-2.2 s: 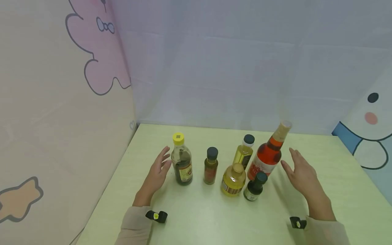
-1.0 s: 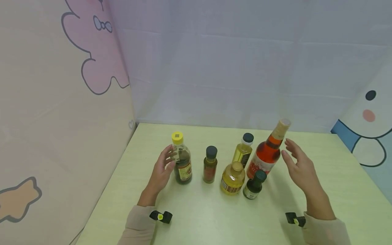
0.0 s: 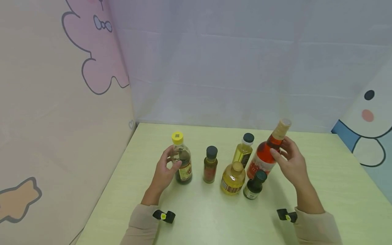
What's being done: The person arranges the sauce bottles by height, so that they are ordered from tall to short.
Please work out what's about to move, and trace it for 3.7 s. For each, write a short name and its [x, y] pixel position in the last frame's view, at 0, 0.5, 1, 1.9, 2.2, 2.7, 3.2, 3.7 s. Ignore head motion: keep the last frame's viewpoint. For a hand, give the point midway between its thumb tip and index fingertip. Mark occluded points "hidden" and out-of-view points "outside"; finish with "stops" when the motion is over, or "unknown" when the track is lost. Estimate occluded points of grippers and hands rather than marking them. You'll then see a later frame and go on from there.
tall red bottle with tan cap: [266, 154] [267, 154] [267, 154] [265, 148] [264, 147] [258, 139] [251, 132] [241, 130]
right hand: [275, 141] [274, 141] [274, 140] [271, 131] [270, 126] [264, 120] [255, 115] [244, 113]

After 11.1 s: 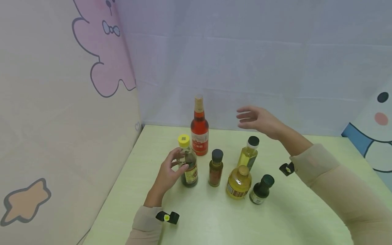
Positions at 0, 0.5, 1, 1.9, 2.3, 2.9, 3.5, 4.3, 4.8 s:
dark sauce bottle with yellow cap: [188, 163] [188, 163] [188, 163] [188, 163] [188, 163] [188, 163] [190, 162] [201, 151] [210, 143]
left hand: [184, 156] [185, 156] [185, 156] [184, 156] [185, 156] [186, 157] [187, 156] [198, 144] [208, 138]
right hand: [237, 118] [247, 125] [251, 132] [252, 146] [249, 151] stops

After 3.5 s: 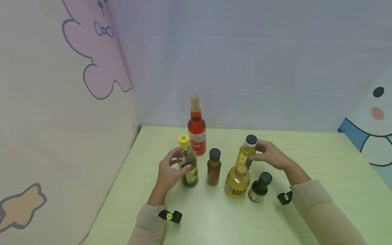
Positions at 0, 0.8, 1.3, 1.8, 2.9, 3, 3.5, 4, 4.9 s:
dark sauce bottle with yellow cap: [188, 163] [198, 151] [207, 142] [215, 139] [225, 134] stops
left hand: [185, 157] [196, 145] [205, 138] [213, 134] [224, 128] stops

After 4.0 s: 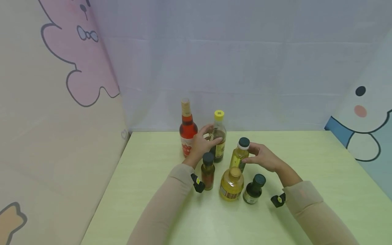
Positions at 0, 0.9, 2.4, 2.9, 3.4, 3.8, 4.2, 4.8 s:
left hand: [216, 131] [215, 130] [210, 130] [203, 138] [200, 151] [203, 159] [205, 163] [208, 168]

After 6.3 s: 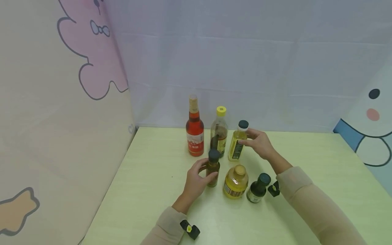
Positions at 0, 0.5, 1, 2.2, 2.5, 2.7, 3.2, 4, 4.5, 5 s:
slim yellow oil bottle with dark cap: [238, 142] [235, 141] [234, 139] [234, 136] stops
small brown sauce bottle with black cap: [213, 169] [213, 170] [213, 170] [216, 165] [217, 163] [218, 162] [221, 159] [234, 153] [243, 150] [247, 148]
left hand: [214, 165] [214, 166] [214, 166] [217, 160] [218, 158] [219, 157] [222, 155] [235, 149] [244, 146] [249, 144]
right hand: [238, 136] [235, 134] [234, 133] [241, 135] [244, 136] [246, 139] [253, 145] [264, 161] [266, 171] [265, 178]

